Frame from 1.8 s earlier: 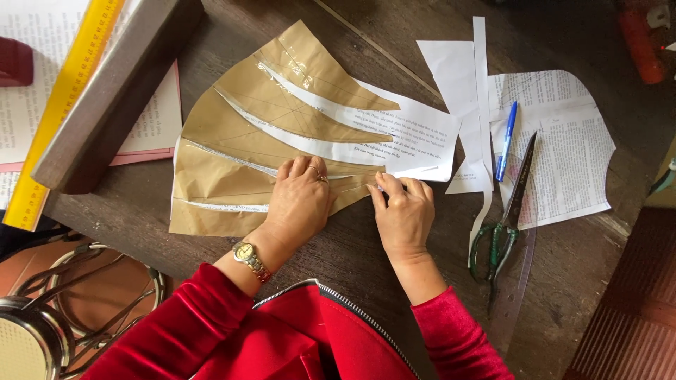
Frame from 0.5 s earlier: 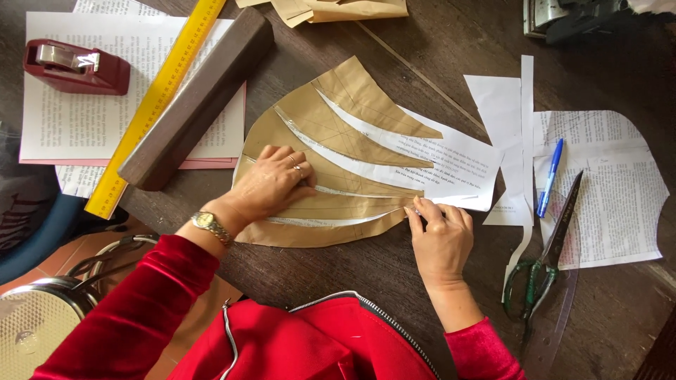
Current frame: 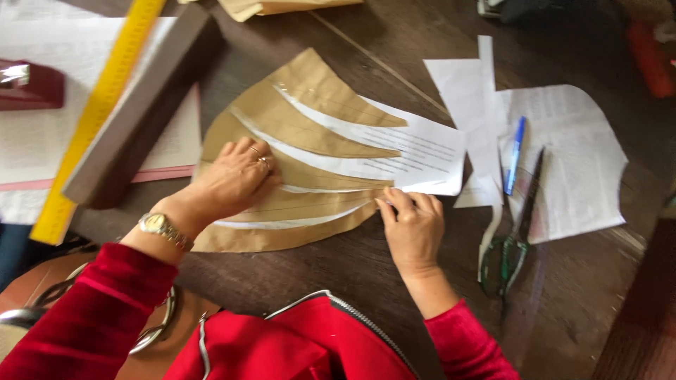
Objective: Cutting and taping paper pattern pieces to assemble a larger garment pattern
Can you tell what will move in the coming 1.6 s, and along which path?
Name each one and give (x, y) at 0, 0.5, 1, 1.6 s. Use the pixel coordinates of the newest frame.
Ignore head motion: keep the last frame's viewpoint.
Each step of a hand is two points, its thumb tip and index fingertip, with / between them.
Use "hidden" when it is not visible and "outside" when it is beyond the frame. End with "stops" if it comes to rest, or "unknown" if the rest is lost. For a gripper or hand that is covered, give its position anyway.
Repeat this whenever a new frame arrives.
left hand: (277, 182)/(266, 178) (377, 226)/(384, 201) (371, 223)/(383, 198) (373, 225)/(385, 193)
right hand: (380, 202)/(388, 191) (386, 197)/(389, 189) (409, 191)/(403, 181) (420, 194)/(423, 193)

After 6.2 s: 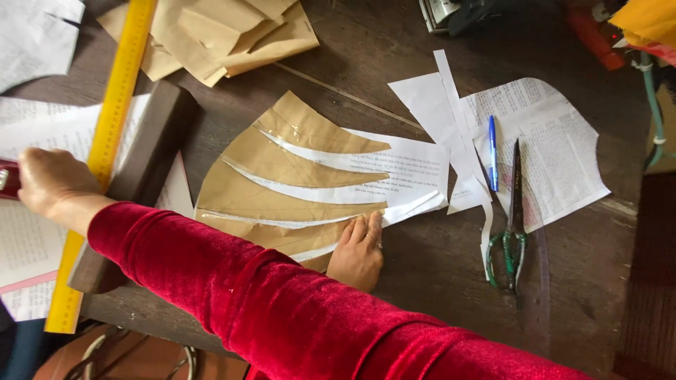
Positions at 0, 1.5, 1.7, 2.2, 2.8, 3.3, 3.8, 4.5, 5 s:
slashed brown paper pattern with white backing: (306, 179) (319, 240) stops
left hand: outside/(413, 369) (387, 308)/(389, 281) (387, 309)/(389, 280) (387, 308)/(390, 281) (387, 308)/(389, 281) (388, 307)/(389, 281) (387, 310)/(389, 284) (387, 308)/(388, 286) (387, 309)/(390, 281)
right hand: (30, 188)/(33, 176) (395, 263)/(390, 262) (394, 265)/(390, 265) (393, 266)/(389, 266) (395, 253)/(392, 251) (397, 264)/(394, 264) stops

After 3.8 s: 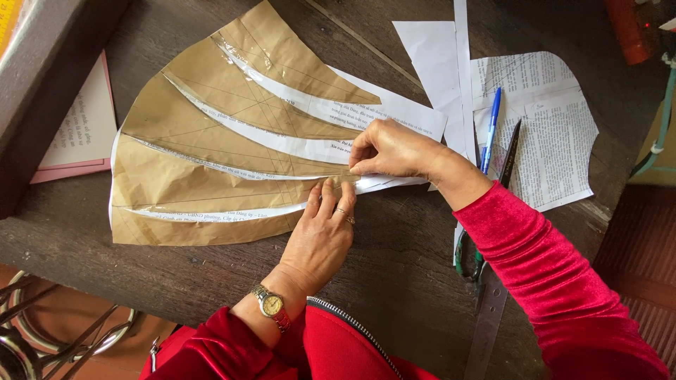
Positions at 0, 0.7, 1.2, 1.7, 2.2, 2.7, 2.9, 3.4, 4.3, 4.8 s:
slashed brown paper pattern with white backing: (258, 137) (257, 137) (257, 137) (259, 138) (262, 138) (264, 138) (264, 141) (266, 143) (277, 149) (274, 151)
left hand: (340, 223)/(345, 195) (340, 222)/(344, 197) (340, 223)/(347, 191) (343, 222)/(348, 187) (344, 223)/(347, 188) (346, 220)/(349, 187) (343, 227)/(345, 201) (322, 223)/(339, 191) (137, 112)/(114, 114) (250, 210)/(254, 193)
right hand: (355, 173)/(353, 172) (352, 176)/(351, 176) (351, 173)/(352, 173) (351, 174)/(356, 172) (351, 170)/(353, 169) (374, 158)/(384, 146) (354, 191)/(341, 175) (353, 212)/(349, 181) (354, 186)/(355, 167) (306, 204)/(311, 194)

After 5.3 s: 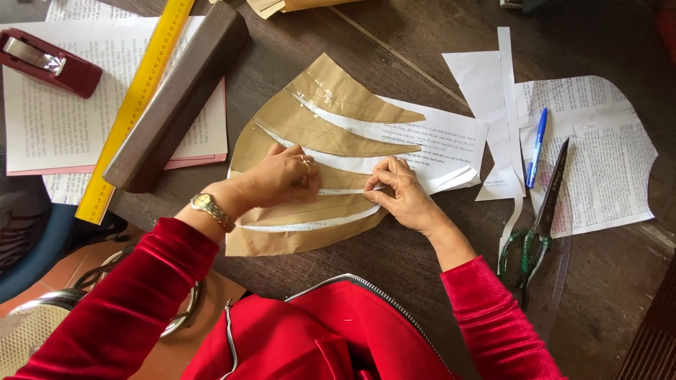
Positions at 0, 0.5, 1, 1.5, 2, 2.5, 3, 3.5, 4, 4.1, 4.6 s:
slashed brown paper pattern with white backing: (338, 156) (335, 157) (341, 156) (342, 151) (333, 156) (346, 166) (351, 154) (357, 156) (356, 160) (360, 158) (355, 162)
left hand: (312, 198)/(307, 189) (244, 178)/(244, 181) (260, 182)/(259, 180) (321, 188)/(315, 180) (352, 214)/(344, 191) (273, 187)/(273, 181) (251, 170)/(240, 139) (250, 156)/(245, 136) (333, 163)/(336, 147) (360, 178)/(368, 162) (274, 120)/(270, 102)
right hand: (363, 195)/(367, 192) (366, 193)/(368, 192) (373, 192)/(375, 193) (373, 189)/(376, 189) (365, 197)/(367, 194) (379, 196)/(383, 196) (368, 196)/(371, 187) (363, 199)/(370, 195) (430, 190)/(430, 174) (426, 199)/(430, 177) (424, 201)/(430, 177)

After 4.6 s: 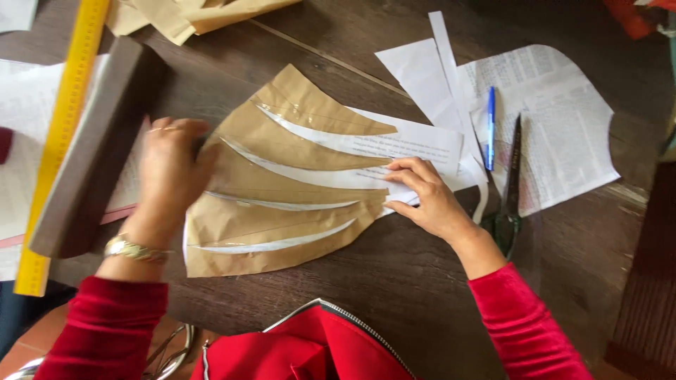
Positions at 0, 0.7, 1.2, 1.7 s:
left hand: (215, 149)/(206, 131) (200, 178)/(207, 170) (199, 173)/(204, 176) (194, 174)/(201, 175)
right hand: (384, 204)/(385, 180) (415, 219)/(407, 226) (392, 171)/(371, 158) (397, 183)/(377, 173)

